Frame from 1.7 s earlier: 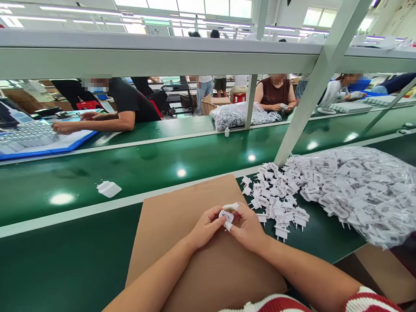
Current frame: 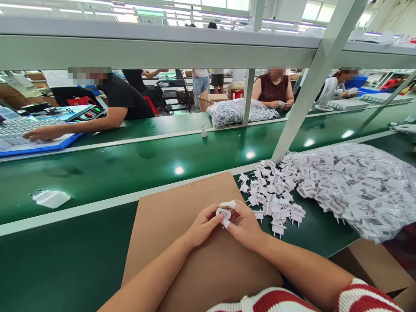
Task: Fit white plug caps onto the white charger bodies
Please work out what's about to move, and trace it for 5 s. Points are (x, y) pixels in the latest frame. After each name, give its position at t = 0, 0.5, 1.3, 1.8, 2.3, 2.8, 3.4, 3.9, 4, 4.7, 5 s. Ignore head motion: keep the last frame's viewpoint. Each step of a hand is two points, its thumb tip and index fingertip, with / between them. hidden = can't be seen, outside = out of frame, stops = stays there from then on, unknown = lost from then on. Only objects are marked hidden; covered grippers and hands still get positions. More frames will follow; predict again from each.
left hand: (225, 214)/(230, 213) (225, 212)/(230, 207) (225, 212)/(230, 206) (223, 210)/(225, 220) (224, 212)/(227, 216) (225, 213)/(228, 216) (225, 213)/(229, 216) (223, 210)/(230, 215) (224, 211)/(231, 213) (225, 213)/(228, 200) (221, 210)/(231, 211)

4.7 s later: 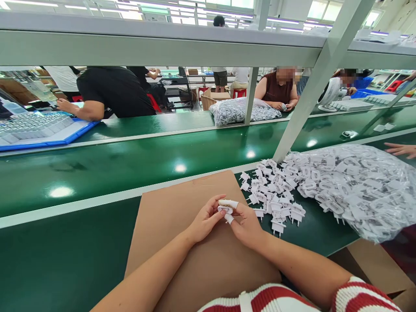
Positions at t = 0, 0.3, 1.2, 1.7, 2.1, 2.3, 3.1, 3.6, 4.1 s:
left hand: (224, 210)/(227, 198) (220, 207)/(230, 209) (220, 209)/(222, 201) (220, 208)/(223, 207) (215, 202)/(219, 201) (218, 204)/(219, 204) (217, 207)/(217, 209) (219, 207)/(218, 208) (217, 210)/(217, 212)
right hand: (226, 215)/(219, 203) (227, 217)/(222, 201) (224, 209)/(220, 203) (223, 211)/(219, 204) (220, 206)/(222, 197) (219, 208)/(221, 199) (218, 209)/(221, 201) stops

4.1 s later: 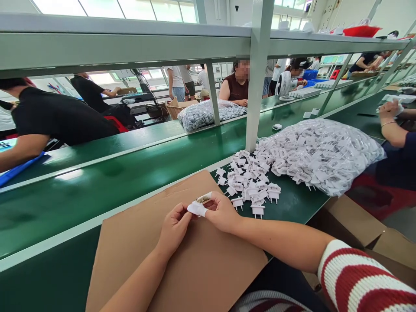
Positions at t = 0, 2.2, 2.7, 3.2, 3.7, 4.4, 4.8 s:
left hand: (194, 212)/(195, 214) (194, 203)/(196, 203) stops

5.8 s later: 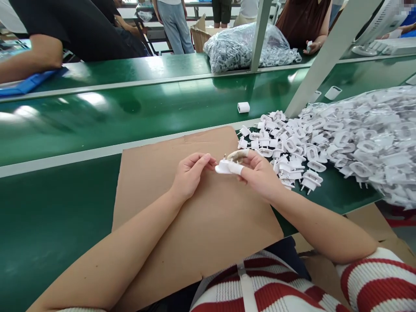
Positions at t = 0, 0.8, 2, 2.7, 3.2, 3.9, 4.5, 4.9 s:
white two-pin plug cap: (224, 166) (219, 179) (226, 173) (221, 174) (215, 182) (218, 178) (59, 153) (62, 151)
white charger body: (243, 107) (229, 109) (216, 181) (218, 182) (215, 185) (217, 181) (75, 157) (79, 155)
left hand: (210, 155)/(215, 163) (231, 104)/(218, 107) (232, 196)/(211, 168) (225, 191)/(223, 178) (223, 188)/(222, 183) (227, 188)/(225, 178) (85, 153)/(66, 161) unknown
right hand: (228, 168)/(229, 159) (231, 184)/(221, 178) (220, 173)/(223, 166) (227, 176)/(218, 167) (228, 181)/(213, 177) (227, 179)/(217, 169) (220, 188)/(214, 166) (237, 166)/(234, 151)

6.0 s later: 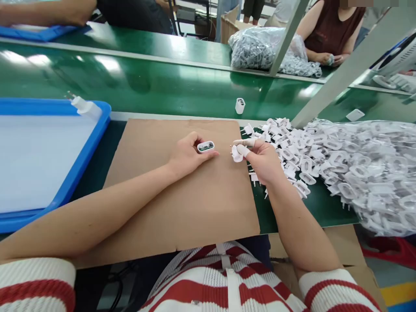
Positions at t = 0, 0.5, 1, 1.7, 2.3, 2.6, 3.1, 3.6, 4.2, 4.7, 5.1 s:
white two-pin plug cap: (237, 153) (219, 152) (214, 158) (200, 166) (204, 167) (205, 167) (71, 91) (61, 102) (52, 113) (52, 113) hidden
white charger body: (205, 147) (199, 162) (205, 166) (200, 170) (201, 170) (201, 170) (96, 102) (84, 110) (72, 117) stops
white two-pin plug cap: hidden hidden hidden hidden hidden hidden (241, 148) (237, 151) (222, 153) (226, 159) (215, 160)
white charger body: (240, 106) (240, 106) (240, 106) (240, 106) (240, 106) (240, 106) (240, 106) (240, 106) (157, 89) (222, 161) (227, 164)
left hand: (218, 152)/(203, 146) (208, 171)/(206, 157) (210, 174)/(210, 166) (210, 175)/(207, 172) (210, 174)/(206, 173) (211, 174)/(208, 170) (115, 113)/(101, 105) unknown
right hand: (238, 146)/(235, 143) (218, 163)/(219, 154) (217, 160)/(216, 153) (210, 164)/(200, 159) (214, 165)/(206, 161) (215, 167)/(213, 171) (244, 155)/(240, 146) (237, 155)/(240, 148) (218, 161)/(227, 143) (224, 156)/(223, 150) (218, 161)/(217, 154)

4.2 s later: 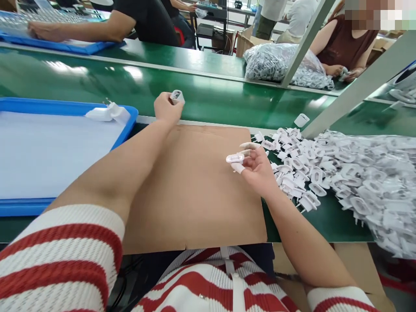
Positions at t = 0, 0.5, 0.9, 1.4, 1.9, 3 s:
white two-pin plug cap: (235, 159) (238, 164) (227, 164) (224, 167) (224, 167) (224, 163)
white charger body: (177, 98) (223, 166) (221, 168) (217, 170) stops
left hand: (188, 104)/(178, 103) (228, 176)/(230, 165) (228, 174)/(228, 169) (227, 174)/(227, 171) (227, 174)/(227, 171) (219, 162)/(225, 166)
right hand: (230, 166)/(239, 149) (236, 161)/(235, 156) (230, 165)/(229, 159) (231, 167)/(226, 161) (230, 167)/(227, 164) (232, 170)/(226, 158)

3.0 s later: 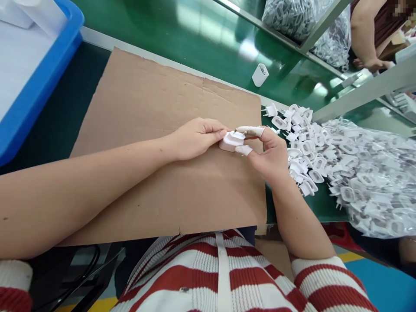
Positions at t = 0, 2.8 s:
white two-pin plug cap: (235, 137) outside
white charger body: (229, 145) outside
left hand: (230, 134)/(233, 141) (58, 37)/outside
right hand: (242, 148)/(239, 130) (250, 152)/(246, 128)

